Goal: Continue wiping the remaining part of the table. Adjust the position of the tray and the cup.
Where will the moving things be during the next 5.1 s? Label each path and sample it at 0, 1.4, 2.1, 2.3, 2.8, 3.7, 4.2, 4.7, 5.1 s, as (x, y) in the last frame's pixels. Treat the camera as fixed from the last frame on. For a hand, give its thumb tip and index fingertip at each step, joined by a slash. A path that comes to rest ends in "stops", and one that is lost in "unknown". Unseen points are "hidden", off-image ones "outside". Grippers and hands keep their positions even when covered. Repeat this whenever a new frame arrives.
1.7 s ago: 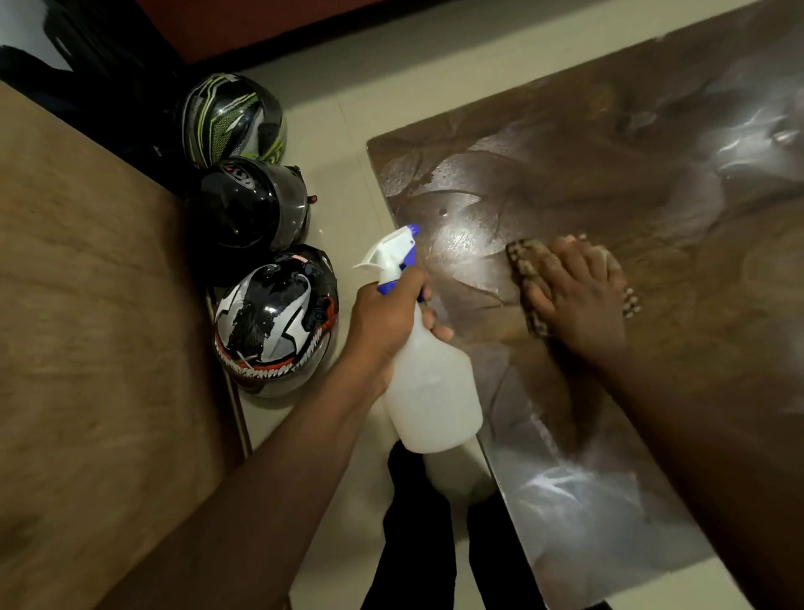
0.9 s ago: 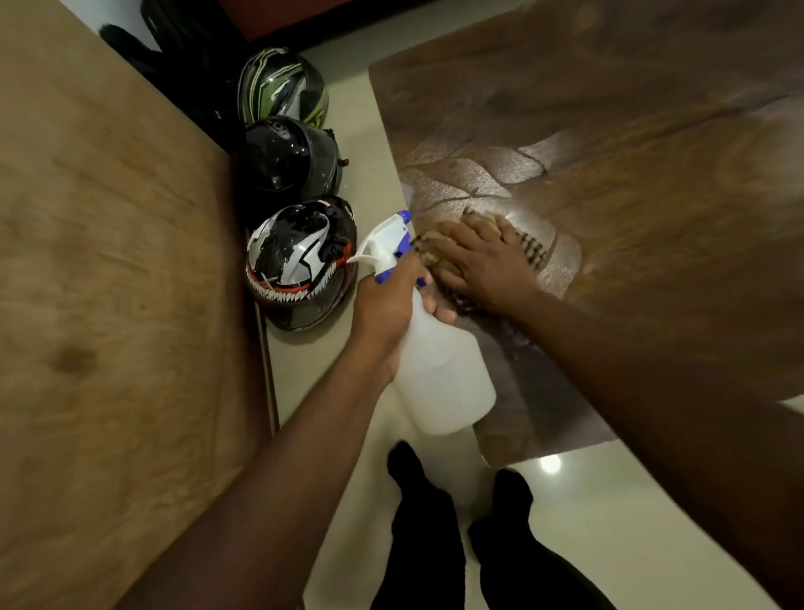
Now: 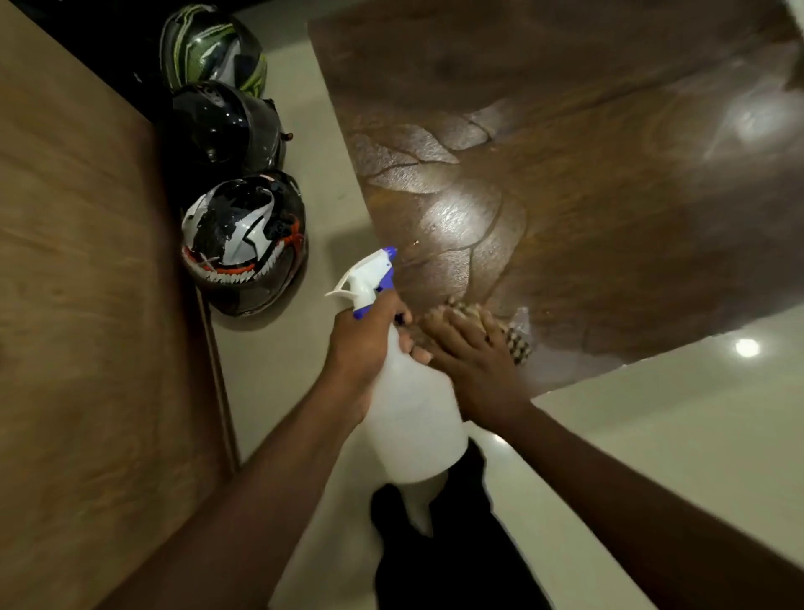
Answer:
white spray bottle with blue nozzle: (407, 400) (466, 335) (462, 172) (447, 170) (600, 133) outside outside outside outside
checkered cleaning cloth: (492, 331) (524, 297) (536, 173) (520, 192) (652, 208) outside outside outside outside
left hand: (405, 311)/(408, 328) (526, 211)/(542, 218) (485, 18)/(452, 25) outside outside outside outside outside outside
right hand: (429, 370)/(423, 337) (484, 307)/(479, 273) (489, 142)/(502, 118) (477, 158)/(473, 145) (720, 149)/(689, 134) outside outside outside outside

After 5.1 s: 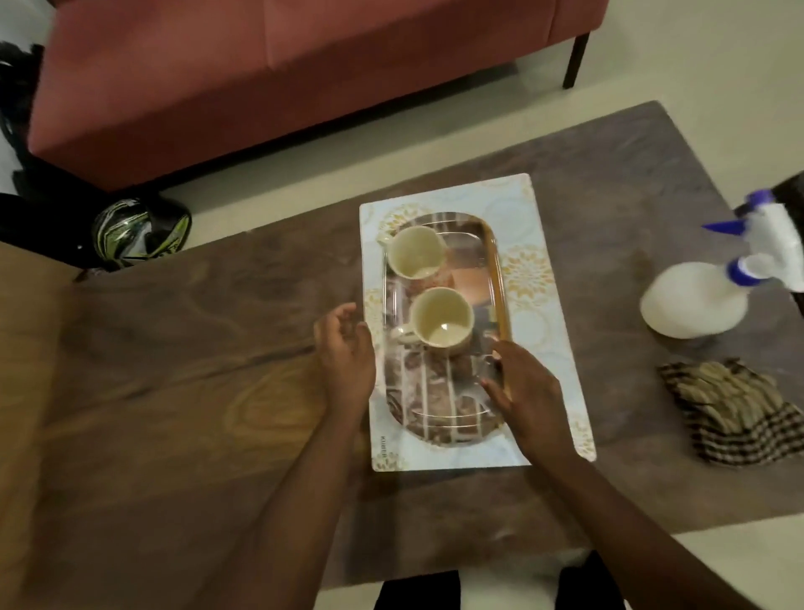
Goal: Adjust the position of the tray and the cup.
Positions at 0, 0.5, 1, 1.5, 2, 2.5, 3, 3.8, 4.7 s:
pale blue floral placemat: (467, 325) (460, 325) (433, 326) (340, 337) (325, 356) (314, 353) stops
shiny metal tray: (443, 333) (436, 328) (413, 328) (332, 346) (323, 365) (309, 363) stops
cream mug with red flowers: (416, 254) (417, 257) (382, 267) (266, 347) (264, 386) (242, 382) (257, 376) (258, 363) (252, 368)
cream mug with red flowers: (441, 318) (447, 324) (426, 322) (335, 333) (324, 350) (298, 348) (315, 338) (326, 336) (339, 345)
left hand: (359, 328)/(353, 311) (361, 279)/(354, 283) (341, 305)/(347, 305) (286, 409)/(290, 419) (287, 448)/(288, 457) (233, 353)/(198, 341) (286, 397)/(269, 342) (284, 374)/(281, 349) (203, 361)/(199, 353)
right hand: (482, 380)/(493, 347) (466, 375)/(488, 350) (471, 362)/(474, 334) (381, 309)/(363, 288) (352, 293)/(343, 280) (282, 373)/(285, 324) (329, 343)/(282, 338) (314, 365)/(303, 337) (370, 324)/(377, 301)

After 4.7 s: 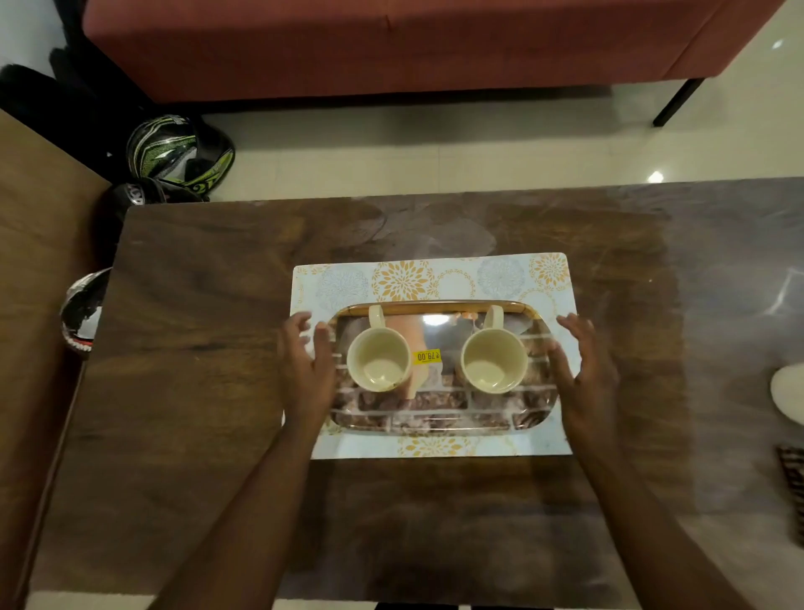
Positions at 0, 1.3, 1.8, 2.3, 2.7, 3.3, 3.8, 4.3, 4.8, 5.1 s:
white spray bottle with blue nozzle: (789, 392) (789, 392) (789, 392) (789, 392) (789, 392) (789, 392) (789, 392) (789, 392) (787, 376) (773, 387)
pale blue floral placemat: (435, 357) (445, 359) (447, 361) (452, 369) (448, 363) stops
cream mug with red flowers: (494, 360) (487, 343) (491, 342) (499, 355) (494, 363) (496, 353) (477, 360) stops
left hand: (330, 340)/(318, 328) (331, 360)/(315, 358) (332, 360)/(313, 355) (339, 360)/(318, 355) (341, 341)/(320, 330) (415, 357)/(403, 329) (430, 355)/(416, 317) outside outside outside
right hand: (545, 349)/(551, 324) (543, 359)/(557, 329) (541, 363)/(556, 324) (550, 379)/(567, 341) (515, 338)/(529, 308) (461, 360)/(479, 318) (461, 361)/(483, 311) (778, 423)/outside (803, 498)/outside outside

